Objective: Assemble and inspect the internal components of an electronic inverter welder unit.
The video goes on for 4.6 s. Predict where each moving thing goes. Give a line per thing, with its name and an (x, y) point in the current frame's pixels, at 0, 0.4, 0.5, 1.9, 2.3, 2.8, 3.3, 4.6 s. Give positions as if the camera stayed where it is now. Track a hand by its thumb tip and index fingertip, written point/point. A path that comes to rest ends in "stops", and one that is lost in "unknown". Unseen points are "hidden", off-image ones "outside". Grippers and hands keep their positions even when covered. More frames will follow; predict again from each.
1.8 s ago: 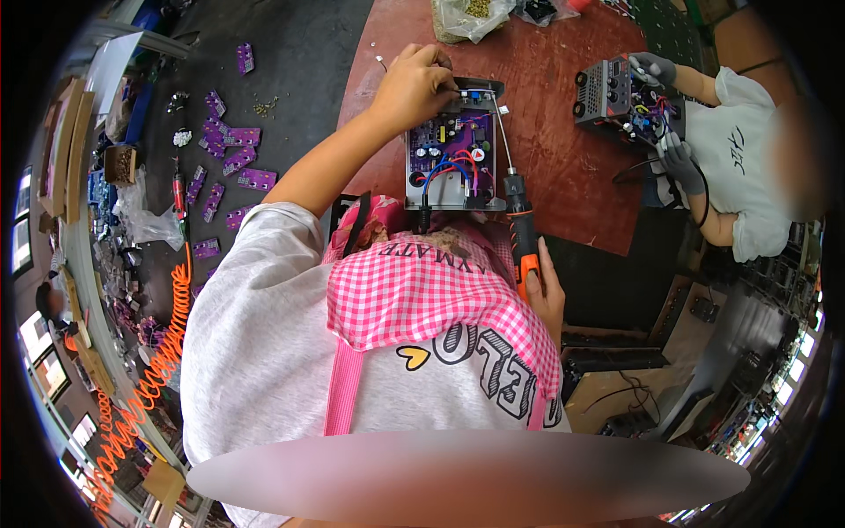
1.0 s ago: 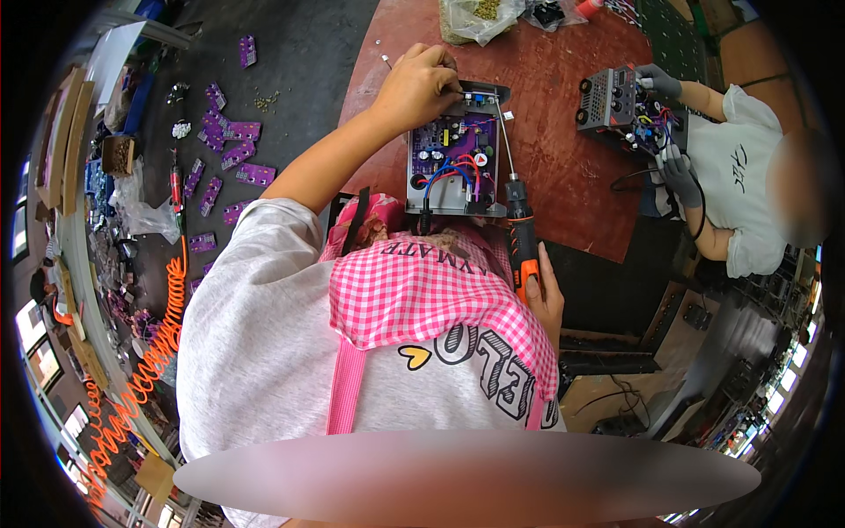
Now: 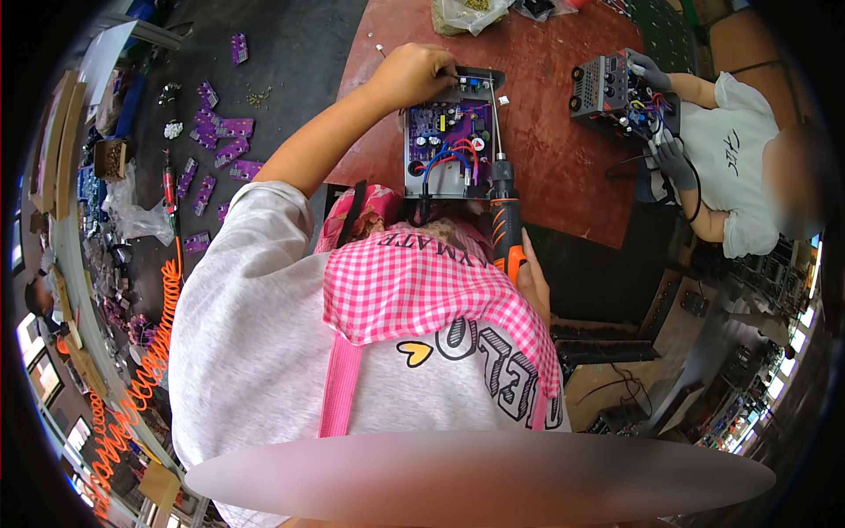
left hand: (453, 79)/(451, 70) (452, 78)/(453, 68) (453, 77)/(454, 67) (477, 68)/(474, 64) (476, 70)/(474, 66) (465, 2)/(466, 1) outside outside
right hand: (528, 256)/(523, 232) (522, 256)/(516, 233) (519, 254)/(516, 230) (523, 250)/(513, 227) (521, 250)/(515, 228) (506, 259)/(504, 232) (509, 269)/(519, 232) (509, 269)/(530, 232)

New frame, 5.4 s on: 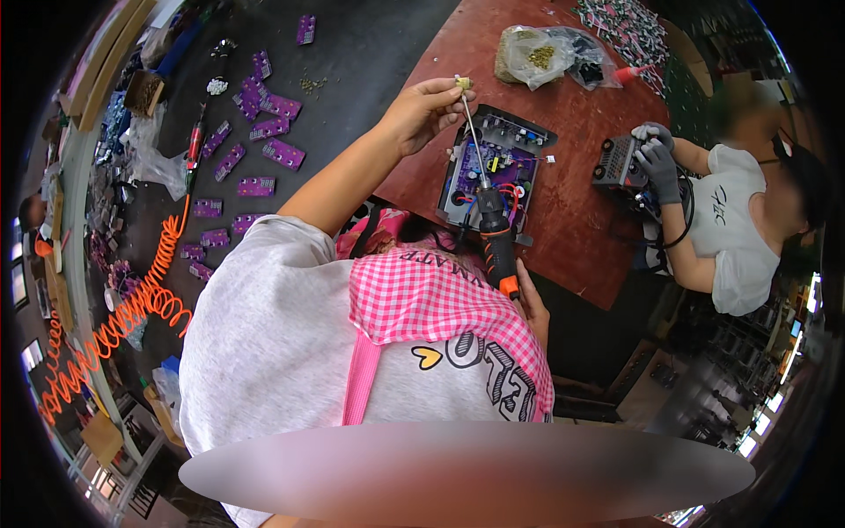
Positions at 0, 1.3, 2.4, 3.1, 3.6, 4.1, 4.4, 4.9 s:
orange and black electric screwdriver: (496, 240) (518, 245) (476, 269) (468, 257) stops
open welder chassis with purple circuit board: (495, 172) (495, 172) (508, 186) stops
left hand: (459, 87)/(469, 81) (448, 143)/(455, 140) (503, 126)/(484, 125) (508, 113)/(488, 118) stops
right hand: (511, 292)/(521, 259) (521, 295)/(535, 266) (478, 318)/(491, 294) (468, 302)/(478, 284) (466, 299)/(475, 281) stops

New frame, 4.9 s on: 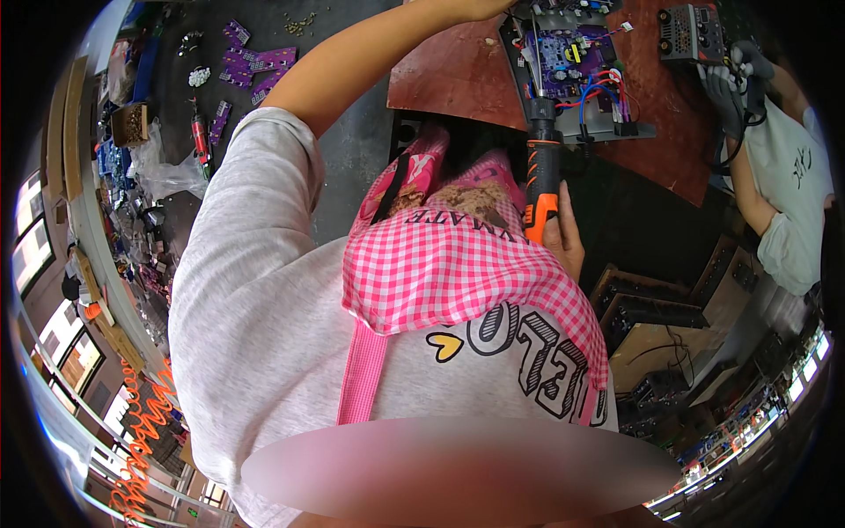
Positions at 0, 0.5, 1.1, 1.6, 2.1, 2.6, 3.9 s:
orange and black electric screwdriver: (544, 154) (544, 153) (542, 152) (541, 152) (552, 154) (571, 170) (423, 13)
left hand: outside outside outside outside outside (472, 112)/(487, 129) (440, 5)/outside
right hand: (553, 211)/(559, 186) (549, 211)/(560, 183) (549, 208)/(559, 182) (551, 206)/(556, 179) (568, 224)/(570, 190) (601, 256)/(596, 199) (618, 122)/(660, 93)

